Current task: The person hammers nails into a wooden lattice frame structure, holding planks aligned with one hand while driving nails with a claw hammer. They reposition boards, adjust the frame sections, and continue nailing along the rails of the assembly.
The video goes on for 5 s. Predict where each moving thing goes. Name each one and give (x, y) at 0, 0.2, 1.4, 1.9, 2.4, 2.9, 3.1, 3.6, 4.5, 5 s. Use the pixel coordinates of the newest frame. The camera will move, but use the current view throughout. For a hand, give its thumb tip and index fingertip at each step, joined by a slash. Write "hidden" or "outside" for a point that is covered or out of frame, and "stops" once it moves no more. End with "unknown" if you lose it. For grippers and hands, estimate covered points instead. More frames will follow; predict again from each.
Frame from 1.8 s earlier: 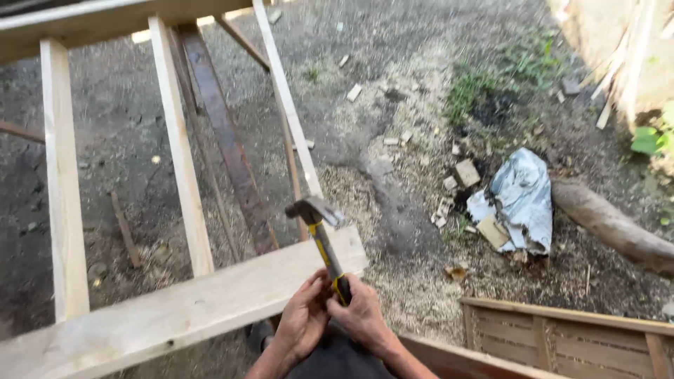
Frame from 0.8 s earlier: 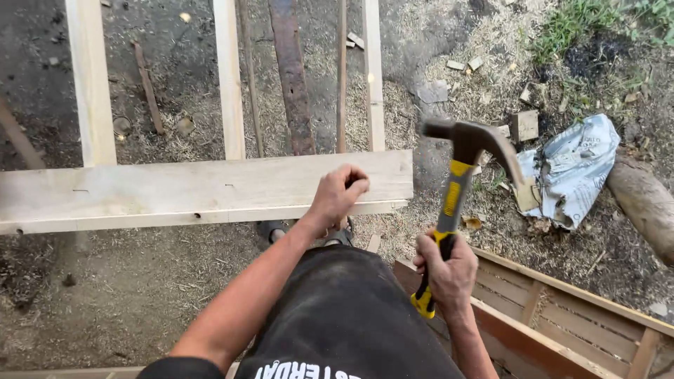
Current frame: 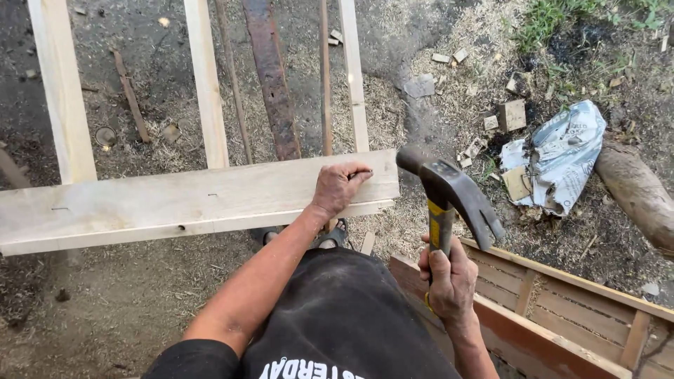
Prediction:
claw hammer with yellow and black handle: (440, 219) (413, 211) (462, 266) (416, 228) (411, 219) (395, 208) (485, 219) (400, 217) (360, 220) (315, 280)
left hand: (369, 174)/(369, 169) (371, 179)/(372, 173) (342, 234)/(320, 155) (353, 219)/(343, 148) (354, 224)/(341, 150) (352, 227)/(337, 151) (352, 227)/(339, 153) (354, 226)/(340, 151) (112, 174)/(103, 165) (138, 177)/(128, 176)
right hand: (438, 248)/(427, 237) (420, 235)/(418, 231) (458, 288)/(453, 293) (413, 249)/(408, 256) (422, 241)/(421, 247) (400, 240)/(398, 244) (419, 225)/(414, 233) (401, 231)/(406, 232) (370, 262)/(363, 278) (281, 285)/(281, 279)

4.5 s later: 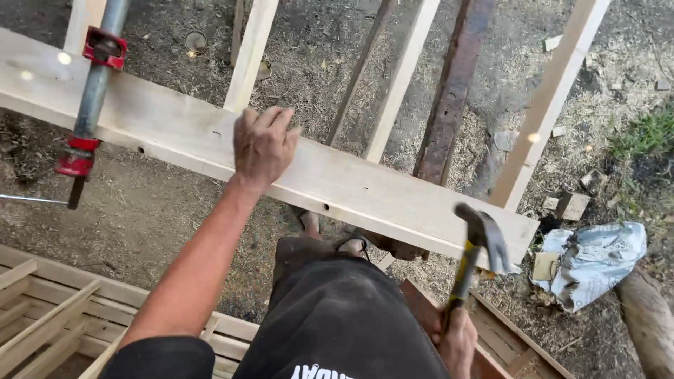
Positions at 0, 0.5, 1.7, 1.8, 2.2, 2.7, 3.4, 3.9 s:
claw hammer with yellow and black handle: (468, 263) (466, 325) (401, 231) (428, 220) (399, 214) (296, 156) (224, 323) (248, 185)
left hand: (299, 129)/(291, 115) (311, 140)/(299, 133) (308, 145)/(295, 130) (307, 146)/(294, 131) (223, 142)/(217, 133) (158, 160)/(161, 134) (156, 160)/(164, 141) (160, 156)/(169, 143)
right hand: (467, 307)/(446, 315) (428, 313)/(405, 297) (403, 272)/(398, 290) (409, 269)/(403, 287) (409, 256)/(407, 268) (266, 235)/(266, 224) (187, 286)/(199, 240) (203, 224)/(211, 227)

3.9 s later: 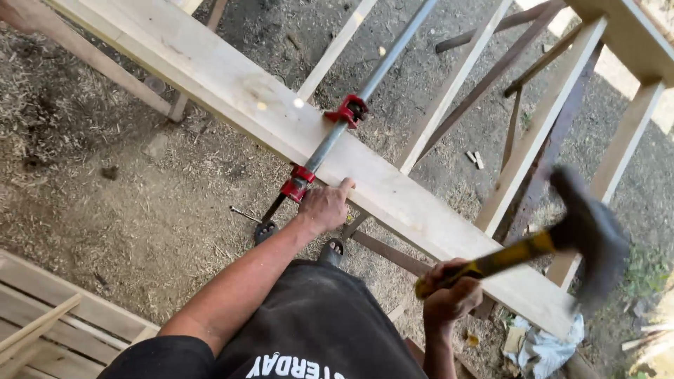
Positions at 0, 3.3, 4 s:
left hand: (342, 199)/(348, 189) outside outside
right hand: (453, 270)/(433, 272) outside outside

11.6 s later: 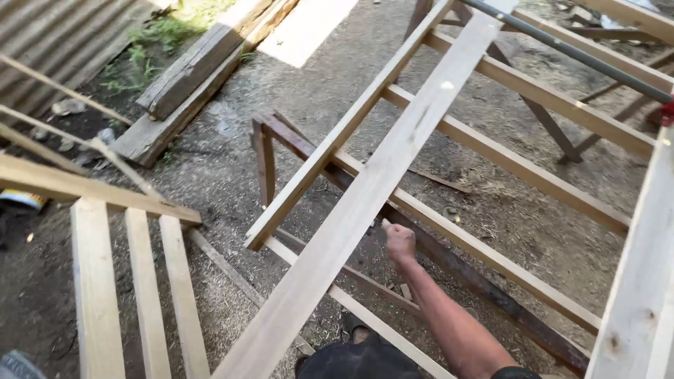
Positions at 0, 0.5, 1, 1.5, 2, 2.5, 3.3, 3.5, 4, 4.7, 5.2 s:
long pale wooden plank with a dark knot: (377, 181) (390, 166) (403, 125) (404, 115) (385, 126) (399, 75) (388, 96) (375, 98) (325, 120) stops
handful of small nails: hidden hidden hidden hidden hidden hidden hidden hidden (392, 261) (333, 271) (311, 283)
right hand: (384, 227)/(388, 242) (337, 255)/(347, 270) (359, 213)/(360, 224) (357, 224)/(364, 216) (383, 166)/(389, 159) (377, 142)/(378, 150) (378, 145)/(378, 141) (391, 152)/(387, 156) (395, 247)/(389, 249) (334, 255)/(335, 255) (316, 268)/(317, 260)

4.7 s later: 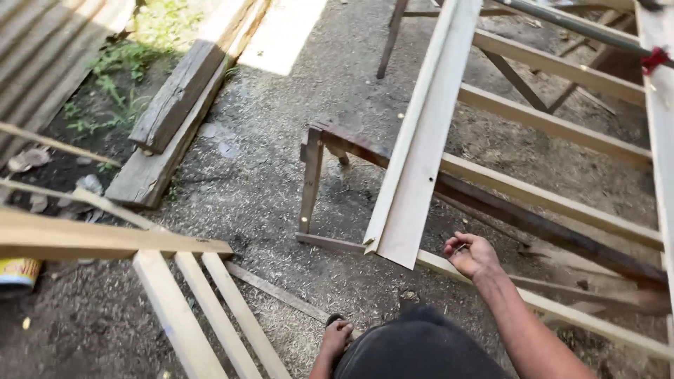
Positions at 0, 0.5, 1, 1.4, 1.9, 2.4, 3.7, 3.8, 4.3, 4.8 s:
long pale wooden plank with a dark knot: (440, 105) (440, 105) (440, 105) (440, 105) (448, 127) (450, 127) (454, 101) (454, 98) stops
handful of small nails: (460, 248) (452, 264) hidden hidden hidden hidden hidden hidden hidden hidden
left hand: (353, 324)/(350, 325) (365, 301)/(366, 308) (376, 285)/(391, 287) (362, 297)/(368, 301) (327, 289)/(337, 291) (339, 287)/(347, 288) (313, 299)/(315, 304) (308, 301)/(312, 315) (355, 305)/(361, 303) outside/(562, 358)
right hand: (457, 234)/(455, 235) (452, 249)/(448, 241) (382, 297)/(375, 283) (414, 271)/(410, 274) (404, 254)/(403, 262) (403, 258)/(399, 262) (409, 255)/(406, 264) (411, 259)/(408, 271) (436, 296)/(428, 312) outside

